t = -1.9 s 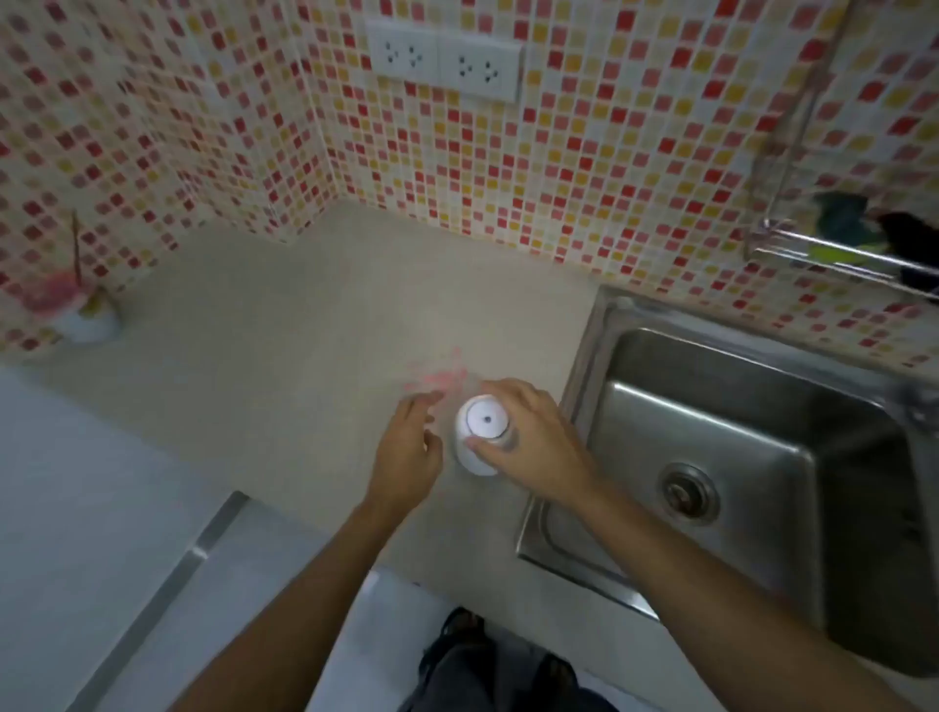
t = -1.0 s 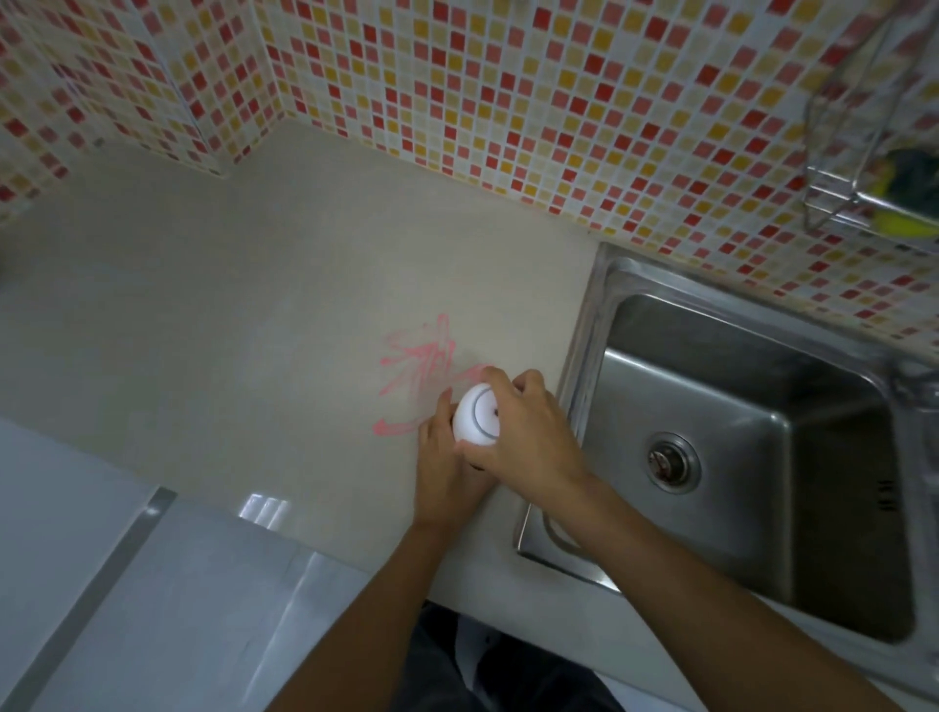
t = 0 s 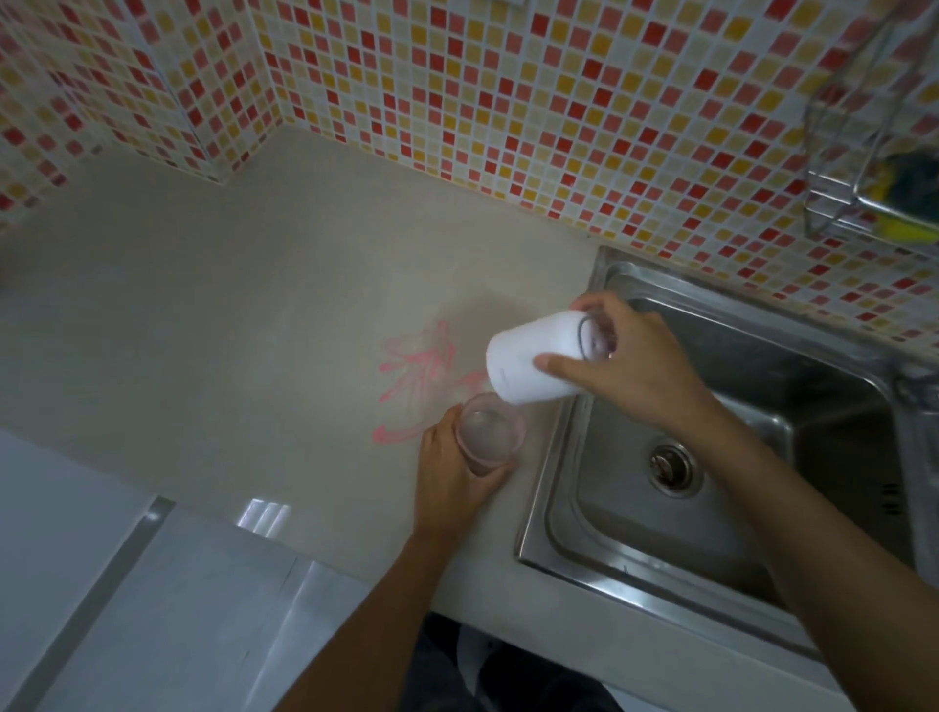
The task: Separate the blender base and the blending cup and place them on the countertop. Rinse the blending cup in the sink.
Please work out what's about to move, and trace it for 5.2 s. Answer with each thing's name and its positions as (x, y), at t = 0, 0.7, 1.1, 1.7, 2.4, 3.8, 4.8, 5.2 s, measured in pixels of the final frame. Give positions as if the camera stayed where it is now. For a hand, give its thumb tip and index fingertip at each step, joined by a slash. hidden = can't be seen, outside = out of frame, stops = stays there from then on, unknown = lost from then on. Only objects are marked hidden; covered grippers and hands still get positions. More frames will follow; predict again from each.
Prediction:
white cylindrical blender base: (543, 357) (528, 317) (527, 327) stops
clear plastic blending cup: (489, 433) (488, 431) (488, 431) (486, 434) (665, 479) (780, 470) outside outside
left hand: (520, 458)/(469, 404) (515, 457)/(465, 405) (514, 457)/(464, 405) (516, 463)/(467, 406) (665, 501)/(662, 445) (767, 501)/(776, 438) outside outside
right hand: (539, 364)/(572, 309) (517, 353)/(558, 316) (502, 367)/(545, 328) (608, 517)/(640, 483) (749, 566)/(786, 545) (879, 531)/(920, 518) (931, 422)/(919, 395) (936, 423)/(920, 398)

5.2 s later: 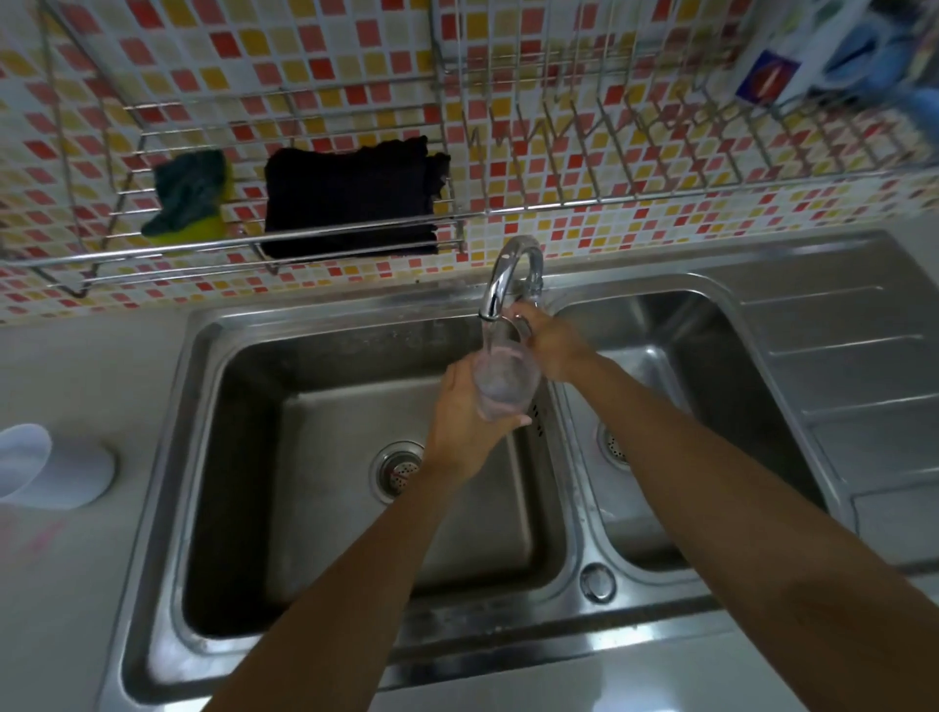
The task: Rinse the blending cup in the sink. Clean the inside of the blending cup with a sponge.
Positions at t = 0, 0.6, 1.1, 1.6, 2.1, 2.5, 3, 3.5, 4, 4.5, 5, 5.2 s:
clear plastic blending cup: (505, 379) (488, 377) (487, 362) (462, 396) (434, 436) (426, 428) (395, 459) (312, 472) (150, 376) (136, 387) (216, 395) (231, 392)
yellow and green sponge: (188, 198) (188, 198) (188, 198) (188, 198) (188, 198) (188, 198) (188, 198) (188, 198) (177, 196) (83, 147) (261, 390) (291, 400)
chrome faucet handle: (519, 313) (537, 305) stops
left hand: (531, 420)/(489, 354) (518, 419)/(476, 355) (523, 403)/(477, 341) (477, 425)/(437, 370) (412, 460)/(417, 411) (400, 466)/(427, 415) (373, 494)/(377, 432) (340, 504)/(288, 446) (189, 413)/(92, 345) (168, 432)/(91, 359) (222, 440)/(189, 345) (239, 435)/(208, 346)
right hand: (522, 337)/(505, 320) (542, 304)/(536, 311) (539, 302)/(534, 312) (545, 430)/(568, 392) (547, 438)/(552, 402) (547, 435)/(553, 402) (553, 441)/(554, 403) (367, 437)/(360, 417) (124, 191)/(150, 190) (59, 144)/(62, 99) (252, 391)/(235, 368) (263, 449)/(263, 385)

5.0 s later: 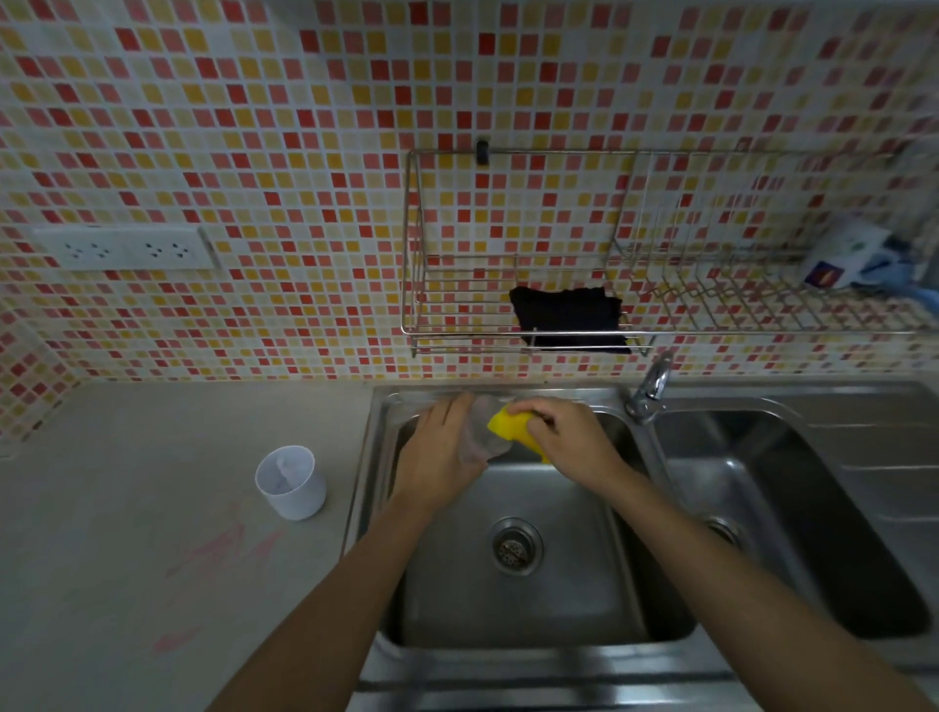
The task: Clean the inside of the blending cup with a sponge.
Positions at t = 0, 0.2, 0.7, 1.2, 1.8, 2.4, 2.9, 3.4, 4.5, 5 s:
yellow and green sponge: (514, 427) (525, 438) (522, 451) (522, 451) (511, 448) (504, 452) (504, 448) (508, 448) (521, 423) (498, 445)
left hand: (485, 458)/(470, 394) (494, 456)/(483, 395) (495, 457)/(492, 392) (500, 463)/(499, 392) (525, 471)/(493, 401) (504, 469)/(494, 400) (499, 468)/(493, 393) (499, 470)/(495, 396) (508, 454)/(500, 379) (502, 467)/(500, 388)
right hand: (528, 422)/(509, 409) (519, 465)/(516, 424) (529, 459)/(516, 445) (532, 462)/(515, 442) (529, 461)/(514, 445) (524, 462)/(506, 454) (525, 456)/(503, 448) (528, 461)/(510, 444) (548, 439)/(524, 428) (523, 457)/(501, 448)

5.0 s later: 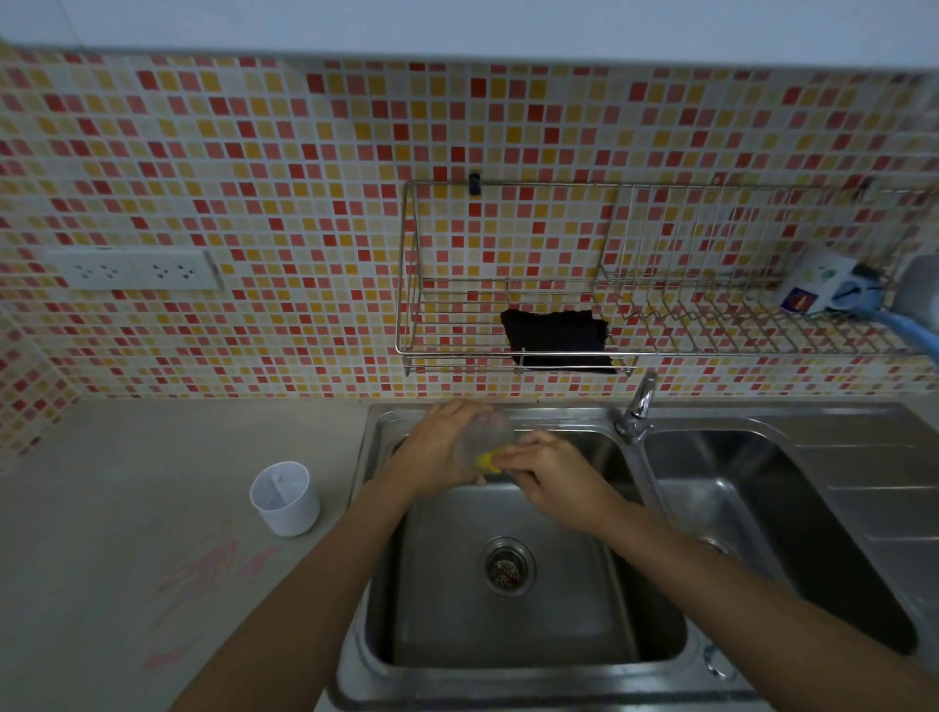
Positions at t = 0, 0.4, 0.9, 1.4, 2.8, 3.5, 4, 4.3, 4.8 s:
yellow and green sponge: (487, 461) (499, 457) (498, 453) (499, 455) (483, 461) (489, 448) (496, 454) (490, 449) (498, 438)
right hand: (511, 473)/(490, 464) (524, 481)/(499, 461) (510, 462)/(496, 449) (522, 473)/(499, 462) (498, 467)/(480, 451) (526, 469)/(492, 454) (516, 477)/(497, 462) (511, 473)/(493, 457) (535, 466)/(505, 450)

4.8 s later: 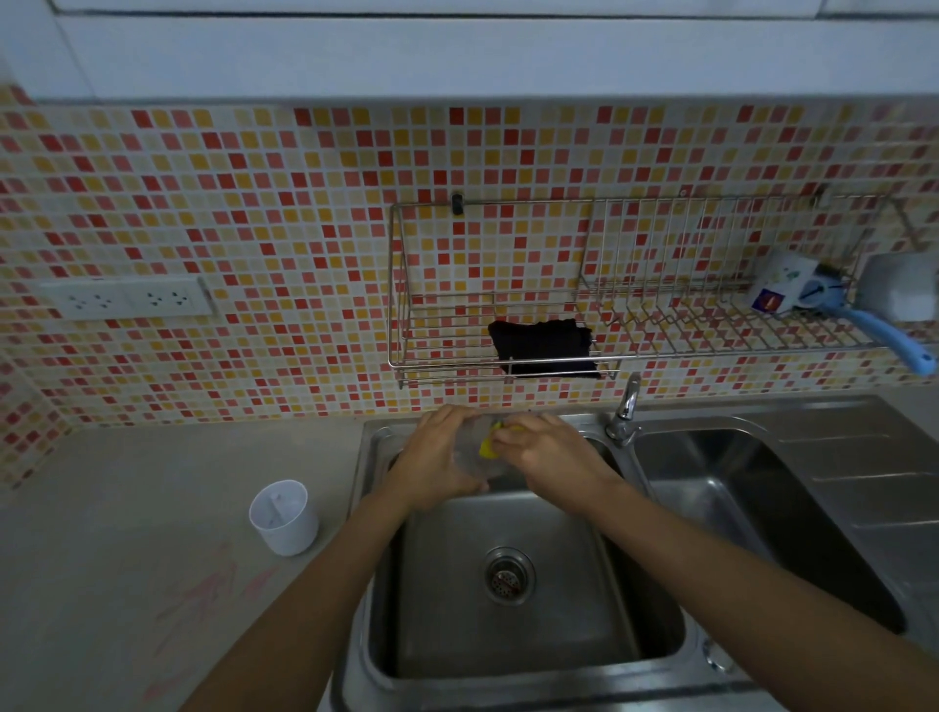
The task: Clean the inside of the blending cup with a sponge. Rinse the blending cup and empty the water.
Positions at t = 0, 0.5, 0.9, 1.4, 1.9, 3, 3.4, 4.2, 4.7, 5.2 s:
clear plastic blending cup: (477, 445) (480, 453) (480, 448) (483, 442) (479, 454) (421, 456) (417, 445) (560, 469) (603, 460) (609, 478)
yellow and green sponge: (490, 445) (495, 454) (496, 460) (486, 466) (483, 478) (451, 355) (436, 340) (455, 347) stops
left hand: (493, 485)/(482, 412) (495, 495)/(486, 418) (498, 487)/(487, 410) (501, 484)/(485, 412) (490, 493)/(481, 421) (436, 490)/(421, 421) (432, 478)/(418, 413) (581, 499)/(555, 441) (632, 487)/(594, 438) (639, 504)/(600, 460)
right hand: (527, 470)/(498, 455) (528, 476)/(498, 462) (521, 479)/(500, 468) (508, 471)/(486, 466) (506, 483)/(482, 476) (456, 361)/(453, 345) (446, 335)/(439, 337) (654, 465)/(655, 453) (611, 451)/(600, 455) (611, 448)/(606, 440)

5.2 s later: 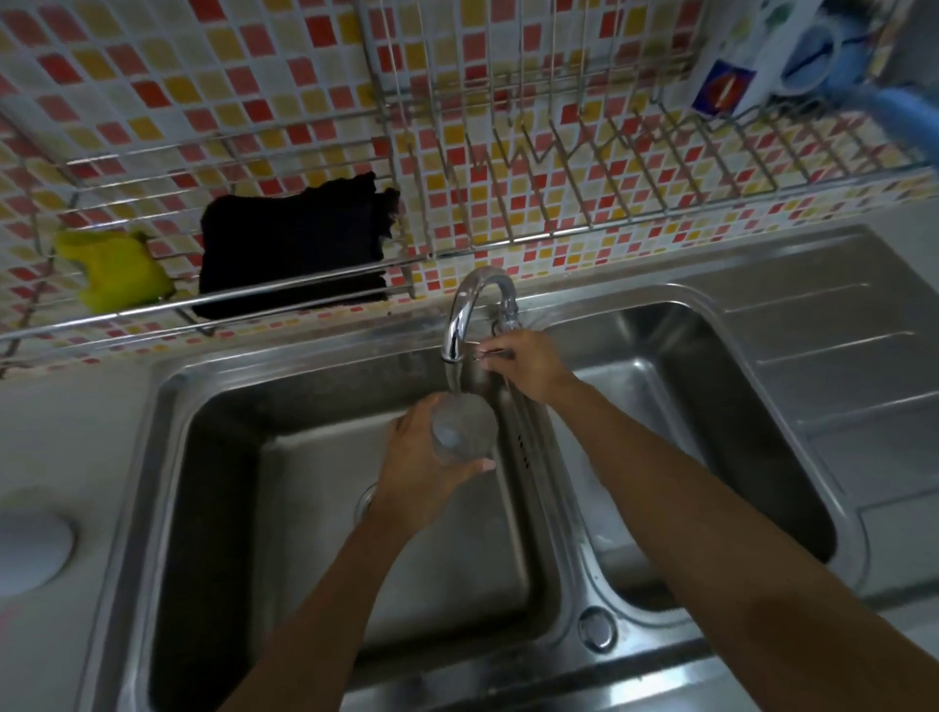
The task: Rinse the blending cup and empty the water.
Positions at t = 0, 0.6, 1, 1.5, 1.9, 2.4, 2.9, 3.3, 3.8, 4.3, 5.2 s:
clear plastic blending cup: (462, 427) (467, 440) (474, 436) (466, 432) (471, 405) (454, 408) (373, 494) (366, 541) hidden hidden outside
chrome faucet handle: (494, 349) (492, 351) (492, 352) (508, 331) stops
left hand: (498, 465)/(454, 398) (493, 473)/(460, 408) (501, 474)/(466, 406) (492, 470)/(460, 402) (497, 438)/(463, 376) (484, 438)/(446, 383) (400, 523)/(366, 457) (383, 599)/(380, 519) (349, 616)/(353, 542) (348, 634)/(342, 551) (18, 688)/outside
right hand: (486, 364)/(482, 352) (478, 361)/(476, 352) (473, 367)/(476, 356) (501, 332)/(505, 338) (502, 334)/(507, 338) (504, 334)/(509, 336) (469, 497)/(478, 461) (437, 602)/(447, 551) (434, 598)/(443, 546) (429, 605)/(442, 556) (124, 629)/(162, 556)

